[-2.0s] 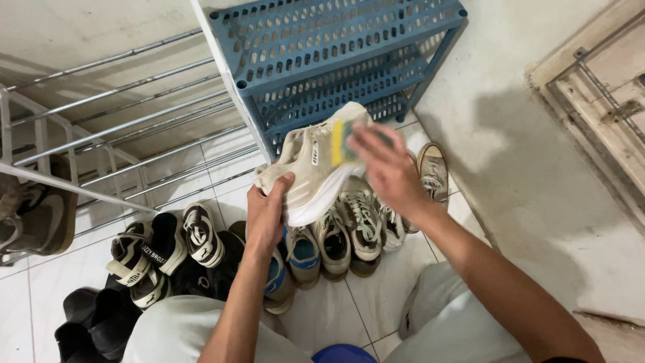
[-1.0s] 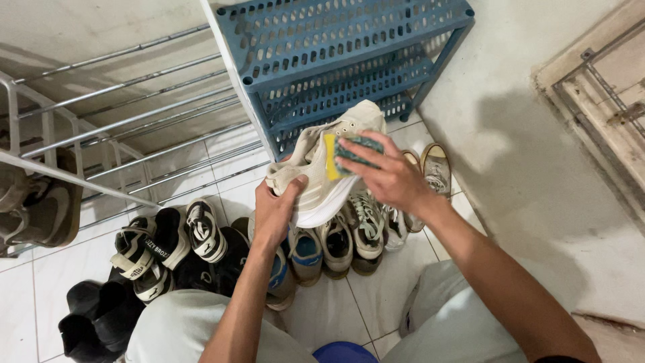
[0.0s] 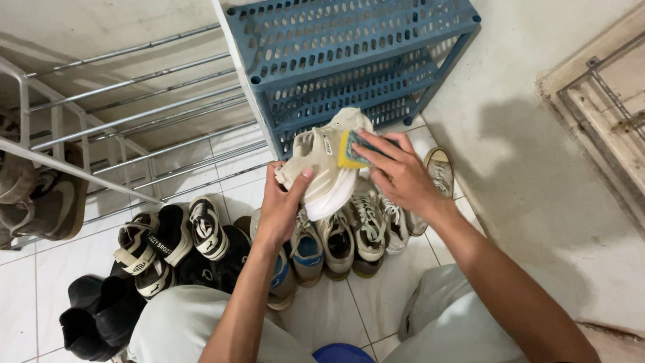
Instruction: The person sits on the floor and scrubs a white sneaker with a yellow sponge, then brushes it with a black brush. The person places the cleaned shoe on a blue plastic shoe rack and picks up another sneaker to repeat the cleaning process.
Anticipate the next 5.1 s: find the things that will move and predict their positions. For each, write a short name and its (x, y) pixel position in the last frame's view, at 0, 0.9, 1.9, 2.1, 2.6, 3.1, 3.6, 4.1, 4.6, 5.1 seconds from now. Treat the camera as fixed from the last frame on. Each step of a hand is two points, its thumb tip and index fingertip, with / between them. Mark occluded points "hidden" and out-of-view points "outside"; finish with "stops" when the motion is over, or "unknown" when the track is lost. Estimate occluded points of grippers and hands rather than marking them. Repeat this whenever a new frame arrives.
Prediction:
cream laceless sneaker: (324, 163) (331, 162) (325, 159) (339, 165) (346, 152) (333, 156) (315, 148) (316, 143) (312, 139) (311, 133)
yellow and green sponge: (357, 149) (349, 155) (348, 150) (366, 144) (390, 139) (379, 150) (345, 161) (354, 161) (337, 175) (345, 165)
left hand: (307, 171)/(297, 166) (336, 181)/(303, 157) (334, 186)/(307, 148) (342, 196)/(319, 154) (313, 172)/(324, 164) (296, 158)/(330, 159) (300, 166)/(291, 154) (301, 167)/(289, 157) (300, 165)/(289, 157) (313, 174)/(289, 154)
right hand: (376, 170)/(355, 147) (349, 176)/(351, 143) (359, 169)/(351, 147) (359, 159)/(369, 119) (368, 152)/(381, 124) (362, 159)/(367, 134) (346, 190)/(337, 162) (354, 182)/(348, 161) (341, 200)/(330, 175) (350, 190)/(339, 168)

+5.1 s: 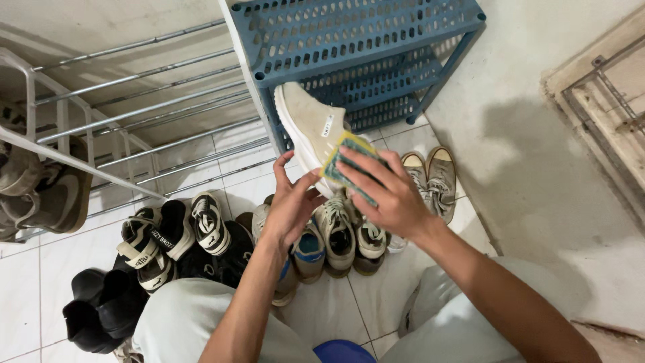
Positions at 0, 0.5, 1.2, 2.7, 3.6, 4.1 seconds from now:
cream laceless sneaker: (315, 132) (332, 142) (337, 140) (338, 147) (354, 148) (355, 147)
yellow and green sponge: (349, 163) (355, 150) (347, 170) (371, 147) (365, 152) (368, 154)
left hand: (316, 172)/(293, 153) (333, 189)/(308, 160) (338, 196)/(315, 160) (339, 190)/(311, 162) (353, 195)/(327, 161) (352, 194)/(326, 159)
right hand: (354, 189)/(342, 166) (366, 173)/(351, 150) (359, 188)/(341, 174) (368, 165)/(362, 137) (363, 178)/(357, 160) (369, 181)/(361, 162)

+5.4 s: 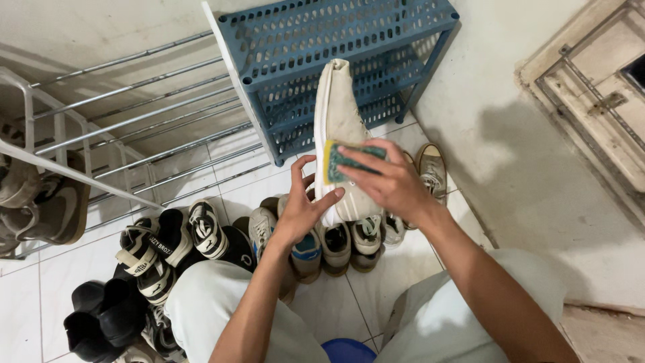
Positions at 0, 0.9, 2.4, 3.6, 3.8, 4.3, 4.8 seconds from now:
cream laceless sneaker: (342, 141) (341, 155) (362, 169) (352, 178) stops
yellow and green sponge: (349, 162) (371, 126) (383, 106) (372, 111) (356, 125) (358, 132) (380, 111)
left hand: (341, 192)/(315, 156) (343, 194)/(313, 154) (358, 201)/(333, 158) (345, 204)/(334, 160) (342, 198)/(331, 154) (342, 194)/(330, 154) (341, 199)/(334, 158)
right hand: (351, 182)/(338, 170) (374, 149)/(369, 132) (382, 131)/(392, 105) (374, 136)/(369, 117) (359, 150)/(351, 135) (362, 157)/(356, 135) (386, 135)/(383, 113)

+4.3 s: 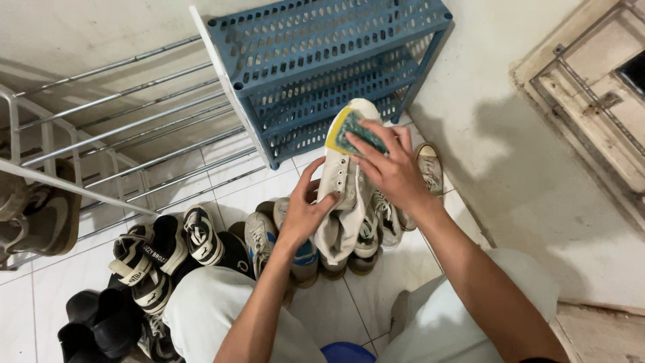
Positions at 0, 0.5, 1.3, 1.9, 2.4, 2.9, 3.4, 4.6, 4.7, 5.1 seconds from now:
cream laceless sneaker: (347, 182) (348, 185) (335, 162) (346, 159) (369, 143) (369, 135) (407, 69) outside outside outside
yellow and green sponge: (352, 134) (374, 114) (384, 160) (380, 189) (404, 174) (408, 161) (429, 143) hidden hidden (443, 64)
left hand: (337, 196)/(324, 157) (337, 201)/(329, 161) (322, 172)/(309, 153) (345, 172)/(325, 157) (388, 222)/(353, 149) (389, 195)/(345, 144) (427, 134)/(395, 73) (438, 52)/(406, 2) (439, 51)/(407, 1) (436, 48)/(402, 4)
right hand: (357, 160)/(351, 138) (379, 137)/(376, 115) (396, 156)/(400, 151) (363, 189)/(368, 162) (393, 171)/(388, 158) (401, 161)/(400, 145) (438, 104)/(431, 92) (455, 13)/(451, 15) (456, 11)/(451, 15) (464, 15)/(463, 16)

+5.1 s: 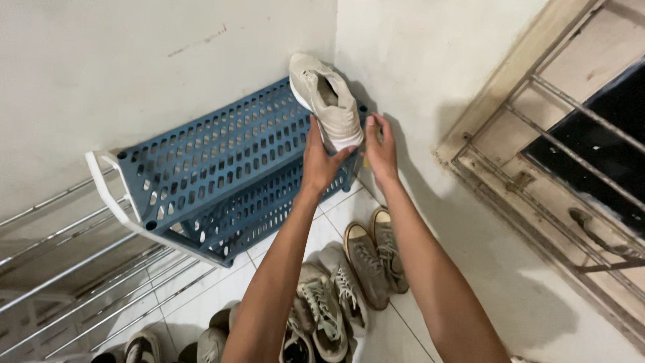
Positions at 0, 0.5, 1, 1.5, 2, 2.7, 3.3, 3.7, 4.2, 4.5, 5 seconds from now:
cream laceless sneaker: (326, 102) (327, 137) stops
yellow and green sponge: (364, 159) (373, 194) (319, 247) (302, 281) (306, 295) (303, 302) (302, 301) (302, 300) (317, 307) (312, 299) (310, 301)
black shoe brush: hidden hidden hidden hidden hidden hidden hidden hidden (317, 267) (340, 276) (360, 294)
left hand: (351, 149)/(310, 115) (316, 204)/(315, 202) (267, 274)/(267, 270) (268, 306)/(268, 300) (284, 319)/(275, 307) (284, 323)/(276, 307) (283, 323)/(275, 309) (285, 319)/(275, 307) (300, 303)/(292, 291) (331, 295)/(327, 283) (330, 309)/(331, 297)
right hand: (370, 119)/(372, 114) (371, 184)/(386, 168) (313, 252)/(317, 231) (302, 289)/(297, 267) (300, 310)/(301, 285) (297, 314)/(308, 291) (294, 317)/(311, 303) (296, 311)/(307, 299) (322, 277)/(326, 274) (343, 290)/(353, 272) (353, 303)/(364, 283)

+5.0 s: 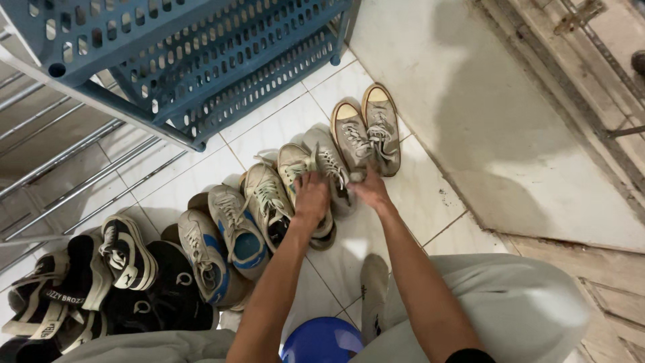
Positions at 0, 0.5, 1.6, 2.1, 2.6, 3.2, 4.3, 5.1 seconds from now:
yellow and green sponge: (302, 183) (300, 176) (301, 173) (260, 189) (264, 223) (261, 230) hidden hidden
off-white sneaker with white laces: (331, 168) (331, 164) (344, 142) (302, 158) (258, 190) (239, 187) (237, 248) (186, 268)
black shoe brush: (358, 175) (354, 177) (375, 153) (347, 157) (310, 167) (307, 162) (270, 143) (267, 122)
left hand: (325, 190)/(326, 178) (327, 193)/(325, 179) (327, 196)/(316, 172) (292, 199)/(284, 189) (266, 212)/(251, 193) (270, 172)/(235, 161) (285, 210)/(250, 159) (255, 223)/(209, 177)
right hand: (349, 185)/(362, 164) (348, 182)/(357, 168) (364, 154)/(374, 148) (335, 160)/(342, 155) (299, 178)/(310, 156) (293, 174)/(299, 163) (277, 162)/(268, 131) (269, 138)/(274, 106)

